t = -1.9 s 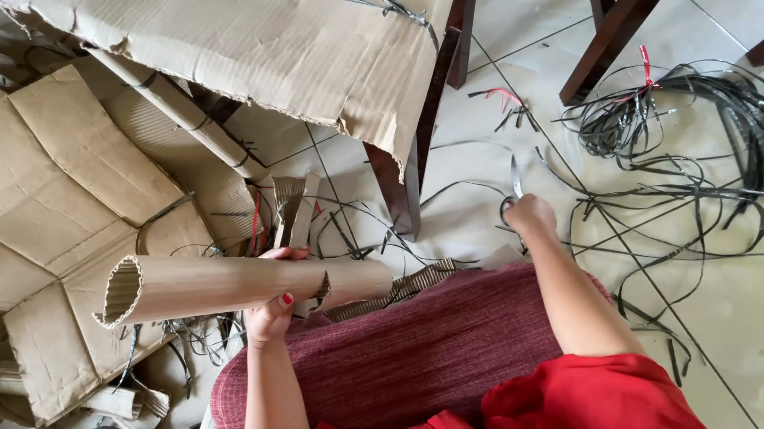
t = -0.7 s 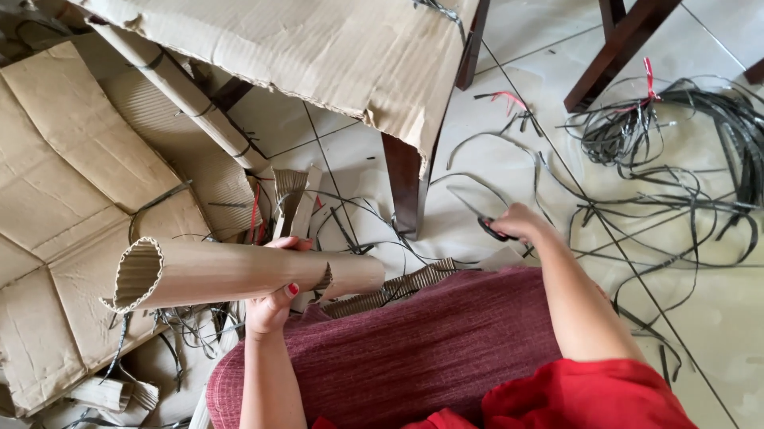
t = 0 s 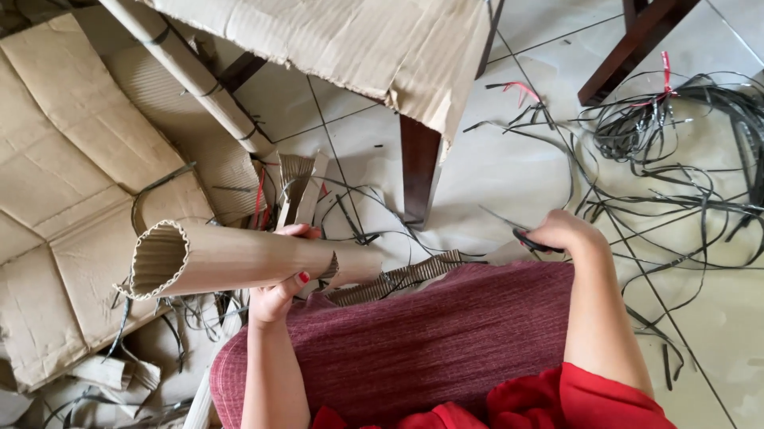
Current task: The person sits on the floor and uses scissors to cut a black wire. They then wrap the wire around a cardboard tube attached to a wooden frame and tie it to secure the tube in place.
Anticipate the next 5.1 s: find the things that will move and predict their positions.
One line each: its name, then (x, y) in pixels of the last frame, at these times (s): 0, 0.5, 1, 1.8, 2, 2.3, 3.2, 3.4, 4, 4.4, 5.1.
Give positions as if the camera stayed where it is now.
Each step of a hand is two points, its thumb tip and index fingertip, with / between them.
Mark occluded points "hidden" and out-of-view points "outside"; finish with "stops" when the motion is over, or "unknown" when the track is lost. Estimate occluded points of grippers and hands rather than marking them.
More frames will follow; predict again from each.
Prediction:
rolled cardboard tube: (251, 261) (216, 273) (176, 290) (250, 234) (277, 213) (326, 202) (407, 231) (419, 218) (417, 207) (412, 169) (423, 163)
black-handled scissors: (518, 230) (388, 271) (380, 275) (434, 279) hidden hidden hidden hidden hidden hidden hidden
left hand: (312, 278)/(305, 226) (292, 269)/(272, 222) (255, 261)/(220, 227) (302, 232)/(283, 210) (330, 227)/(314, 206) (385, 223)/(317, 197) (415, 247)/(397, 210) (422, 240)/(411, 191) (391, 211)/(371, 193) (389, 170)/(356, 146) (409, 194)/(401, 157)
right hand: (532, 240)/(544, 248) (402, 285)/(415, 295) (405, 291)/(422, 302) (451, 284)/(444, 276) (422, 283)/(419, 279) (378, 262)/(376, 235) (410, 226)/(399, 197) (419, 216)/(404, 193) (415, 235)/(431, 196) (440, 192)/(490, 166) (418, 206)/(441, 170)

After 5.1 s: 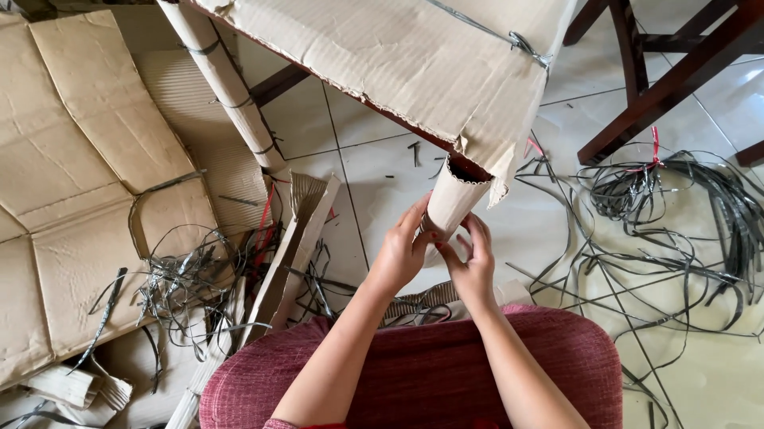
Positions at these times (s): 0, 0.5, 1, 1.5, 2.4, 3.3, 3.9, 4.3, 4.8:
black plastic strap: hidden hidden hidden hidden hidden (374, 253) (288, 243) (378, 258) (316, 256)
corrugated cardboard strip: (424, 299) (424, 299) (424, 299) (424, 299) (424, 299) (424, 299) (376, 304) (391, 304) (374, 287)
left hand: (434, 230)/(431, 194) (433, 228)/(429, 203) (435, 259)/(419, 223) (425, 268)/(409, 225) (397, 337)/(397, 352) (382, 263)/(385, 264) (294, 243)/(297, 239) (394, 275)/(392, 261) (329, 250)/(339, 240)
right hand: (439, 243)/(465, 211) (440, 238)/(455, 213) (442, 245)/(463, 223) (437, 248)/(461, 228) (398, 323)/(391, 306) (396, 301)/(389, 291) (420, 299)/(421, 296) (415, 287)/(413, 296) (408, 283)/(409, 248)

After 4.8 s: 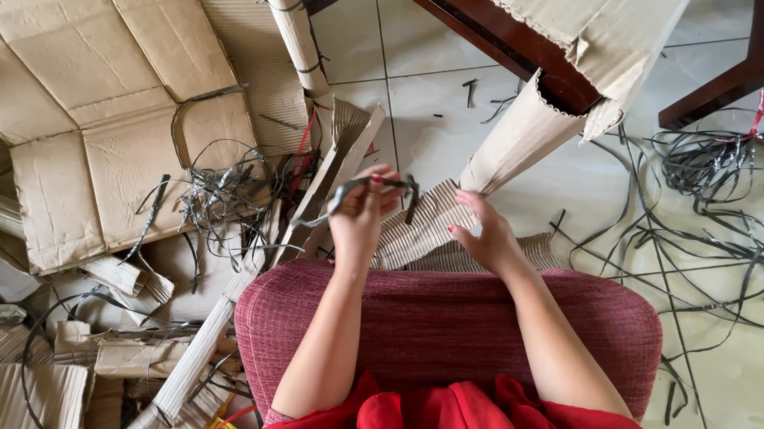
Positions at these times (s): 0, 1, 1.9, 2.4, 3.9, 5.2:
black plastic strap: (364, 185) (390, 185) (474, 168) (487, 204) (526, 256) outside
corrugated cardboard strip: (418, 226) (427, 254) stops
left hand: (378, 181)/(389, 171) (413, 187)/(420, 179) (243, 157)/(221, 145) (436, 220)/(438, 233) (438, 227)/(437, 237) (473, 326)/(479, 326)
right hand: (451, 229)/(458, 192) (431, 209)/(427, 208) (562, 191)/(564, 186) (546, 203)/(535, 210) (629, 213)/(600, 226) (717, 201)/(726, 193)

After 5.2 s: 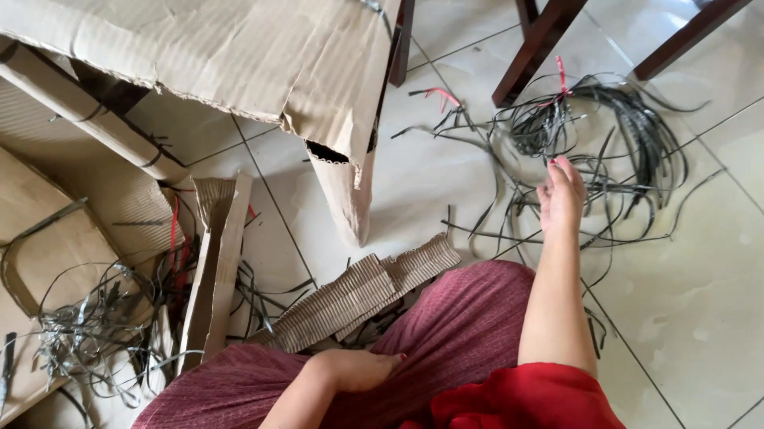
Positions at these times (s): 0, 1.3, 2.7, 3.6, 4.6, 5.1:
black-handled scissors: hidden hidden hidden (372, 310) (356, 274) (353, 280)
corrugated cardboard strip: (334, 303) (294, 262) (206, 263) (206, 263) (206, 263) hidden
left hand: (394, 364)/(406, 356) (418, 397)/(401, 376) (401, 414)/(393, 388) (410, 406)/(397, 370) (288, 290)/(282, 297) (295, 264)/(290, 269)
right hand: (552, 166)/(559, 155) (361, 263)/(377, 271) (354, 308)/(355, 308) (391, 306)/(381, 294) (377, 291)/(382, 286) (378, 301)/(378, 293)

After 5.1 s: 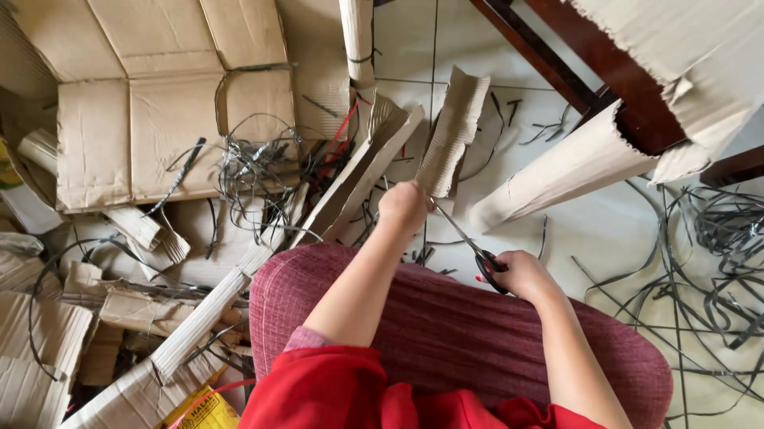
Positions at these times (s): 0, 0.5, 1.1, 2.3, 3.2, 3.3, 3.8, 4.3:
black-handled scissors: (474, 248) (471, 232) (453, 149) (479, 177) (632, 137) (624, 159) (551, 223) (439, 258)
tangled clump of black straps: (257, 169) (314, 163) (305, 174) (374, 219) (372, 210) (373, 230) (368, 248) (368, 248)
black plastic strap: hidden (441, 169) (415, 174) (434, 189) (511, 157) (501, 168) (428, 163) (422, 157)
left hand: (428, 205)/(420, 207) (430, 181)/(439, 184) (404, 222)/(426, 183) (391, 157)/(387, 163) (451, 214)/(454, 219) (428, 186)/(435, 183) (373, 144)/(388, 147) (390, 147)/(400, 134)
right hand: (488, 279)/(488, 272) (454, 260)/(470, 262) (423, 193)/(438, 199) (462, 214)/(485, 221) (546, 194)/(563, 200) (547, 206)/(566, 208) (510, 259)/(533, 244) (487, 303)/(416, 308)

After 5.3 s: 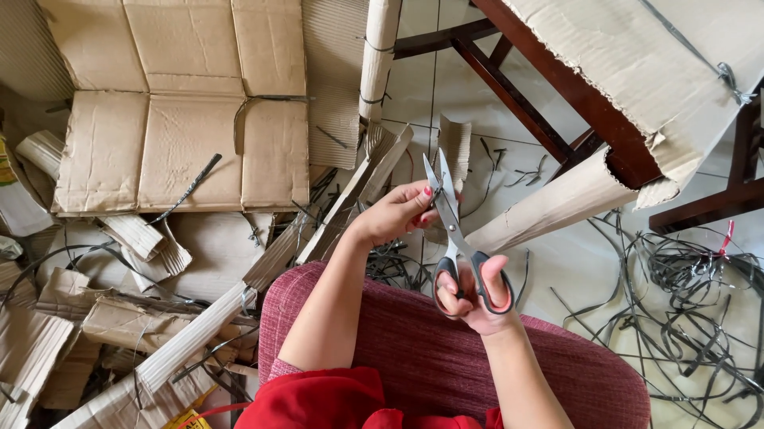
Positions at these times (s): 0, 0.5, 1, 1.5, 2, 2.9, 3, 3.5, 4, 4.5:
black-handled scissors: (457, 238) (444, 251) (450, 271) (492, 250) (541, 228) (532, 244) (530, 248) (475, 242) (482, 241) (488, 256)
tangled clump of black straps: (392, 260) (394, 257) (344, 136) (364, 181) stops
black plastic strap: (434, 197) (446, 217) (456, 235) (466, 253) (478, 185) (471, 232) (459, 225) (419, 202) (360, 191) (412, 233)
left hand: (433, 188)/(442, 204) (429, 184)/(434, 195) (368, 143)/(379, 139) (469, 286)/(467, 283) (439, 253)/(450, 251) (432, 207)/(433, 220) (422, 182)/(426, 203) (369, 153)/(376, 162) (323, 150)/(323, 141) (410, 173)/(411, 162)
right hand: (506, 260)/(448, 289) (490, 278)/(431, 257) (455, 303)/(449, 316) (470, 270)/(479, 295) (496, 261)/(499, 268) (518, 269)/(525, 269) (518, 278)/(525, 278) (459, 266)/(469, 268) (467, 264)/(468, 265) (518, 286)/(469, 300)

